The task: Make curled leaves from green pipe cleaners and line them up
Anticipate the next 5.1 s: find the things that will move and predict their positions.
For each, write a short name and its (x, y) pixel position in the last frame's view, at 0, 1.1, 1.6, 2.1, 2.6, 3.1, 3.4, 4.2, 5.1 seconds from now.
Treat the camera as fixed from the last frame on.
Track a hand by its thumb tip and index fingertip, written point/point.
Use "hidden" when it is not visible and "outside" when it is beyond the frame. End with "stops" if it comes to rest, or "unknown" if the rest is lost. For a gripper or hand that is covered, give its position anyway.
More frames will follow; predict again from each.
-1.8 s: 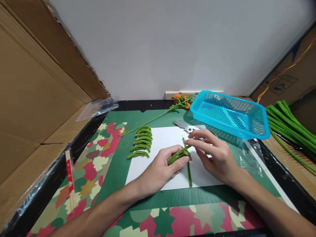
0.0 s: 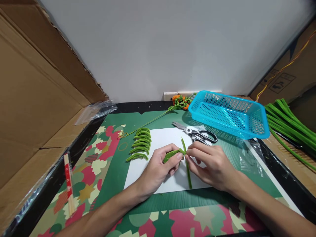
right hand: (188, 157)/(188, 162) (190, 155)/(184, 155) (193, 155)/(185, 159) (192, 154)/(185, 158) (187, 155)/(183, 156) (189, 152)/(186, 157) (187, 153)/(183, 152) (185, 157)/(181, 155) (183, 153)/(183, 157)

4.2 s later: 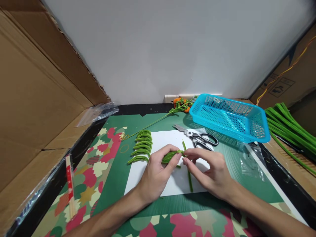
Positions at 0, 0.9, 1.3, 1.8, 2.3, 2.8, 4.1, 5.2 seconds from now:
green pipe cleaner leaf: (171, 157) (173, 162) (172, 161) (182, 168) (172, 164) (176, 161) (171, 159) (171, 158)
left hand: (182, 152)/(182, 158) (186, 158)/(187, 165) (187, 163)/(183, 170) (191, 170)/(185, 174) (187, 165)/(184, 171) (180, 164)/(185, 170) (186, 158)/(183, 161) (184, 152)/(178, 165)
right hand: (187, 159)/(182, 157) (185, 155)/(184, 159) (187, 169)/(184, 159) (191, 169)/(190, 167) (185, 164)/(190, 175) (183, 152)/(194, 168) (189, 158)/(185, 161) (189, 157)/(182, 159)

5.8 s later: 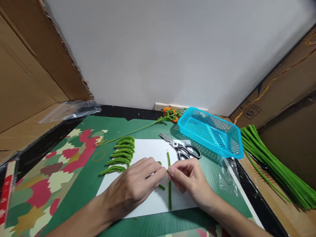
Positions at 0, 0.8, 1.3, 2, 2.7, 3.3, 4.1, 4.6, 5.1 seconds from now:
green pipe cleaner leaf: (154, 174) (168, 170) (171, 174) (173, 173) (170, 173) (169, 170) (158, 158) (157, 163) (155, 164)
left hand: (159, 176)/(167, 180) (177, 177)/(176, 189) (180, 186)/(178, 207) (178, 187)/(175, 209) (175, 177)/(169, 207) (169, 177)/(162, 199) (154, 159)/(152, 164) (157, 167)/(162, 157) (156, 166)/(162, 165)
right hand: (166, 170)/(169, 186) (172, 166)/(168, 167) (175, 167)/(170, 161) (168, 178)/(163, 170) (179, 172)/(170, 164) (180, 171)/(173, 166) (168, 170)/(159, 163) (168, 172)/(160, 171) (167, 176)/(159, 174)

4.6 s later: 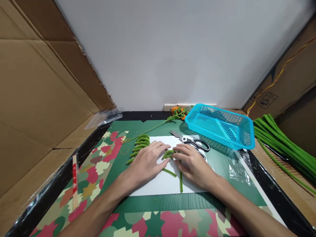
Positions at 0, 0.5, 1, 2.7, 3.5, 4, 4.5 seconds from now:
green pipe cleaner leaf: (168, 154) (167, 155) (134, 171) (132, 162) stops
short green pipe cleaner piece: (169, 172) (169, 172) (169, 172) (169, 172) (175, 151) (166, 156) (165, 152)
left hand: (168, 157)/(172, 149) (167, 156)/(172, 156) (130, 172)/(134, 169) unknown
right hand: (177, 161)/(170, 160) (176, 163)/(170, 162) (180, 157)/(175, 158) (178, 150)/(181, 155) (278, 136)/(267, 140) (185, 166)/(176, 159) (183, 149)/(168, 138)

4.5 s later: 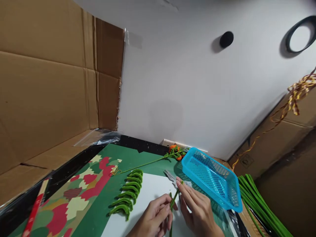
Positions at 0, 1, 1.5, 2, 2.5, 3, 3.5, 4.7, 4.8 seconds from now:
short green pipe cleaner piece: (174, 199) (182, 204) (184, 214) (183, 212) (183, 205) (182, 202) (180, 205) stops
left hand: (173, 200)/(174, 210) (177, 208)/(173, 228) (181, 214)/(176, 232) (180, 212)/(183, 204) (180, 208)/(181, 206) (179, 203)/(178, 201) (178, 201)/(175, 213) (176, 199)/(172, 214) (178, 202)/(172, 215)
right hand: (186, 198)/(177, 182) (183, 213)/(177, 206) (184, 222)/(181, 229) (185, 222)/(180, 224) (186, 216)/(182, 211) (185, 212)/(183, 211) (184, 218)/(181, 212) (185, 215)/(180, 218) (185, 215)/(180, 217)

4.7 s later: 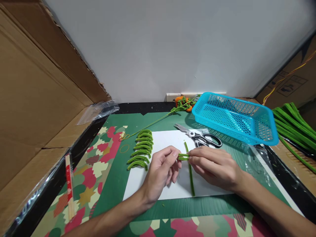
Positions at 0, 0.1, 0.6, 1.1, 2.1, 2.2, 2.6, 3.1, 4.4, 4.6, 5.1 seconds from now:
left hand: (181, 150)/(181, 162) (184, 153)/(181, 163) (184, 153)/(181, 165) (186, 155)/(183, 166) (189, 158)/(184, 159) (188, 157)/(184, 158) (188, 153)/(183, 156) (189, 153)/(186, 159) (190, 158)/(184, 161) (185, 159)/(186, 163) (185, 155)/(182, 160)
right hand: (195, 161)/(189, 165) (194, 161)/(189, 164) (192, 162)/(190, 166) (195, 161)/(198, 172) (196, 155)/(182, 155) (194, 154)/(183, 153) (195, 154)/(188, 154) (194, 155)/(189, 155) (192, 161)/(188, 161) (187, 156)/(189, 168) (191, 159)/(187, 160)

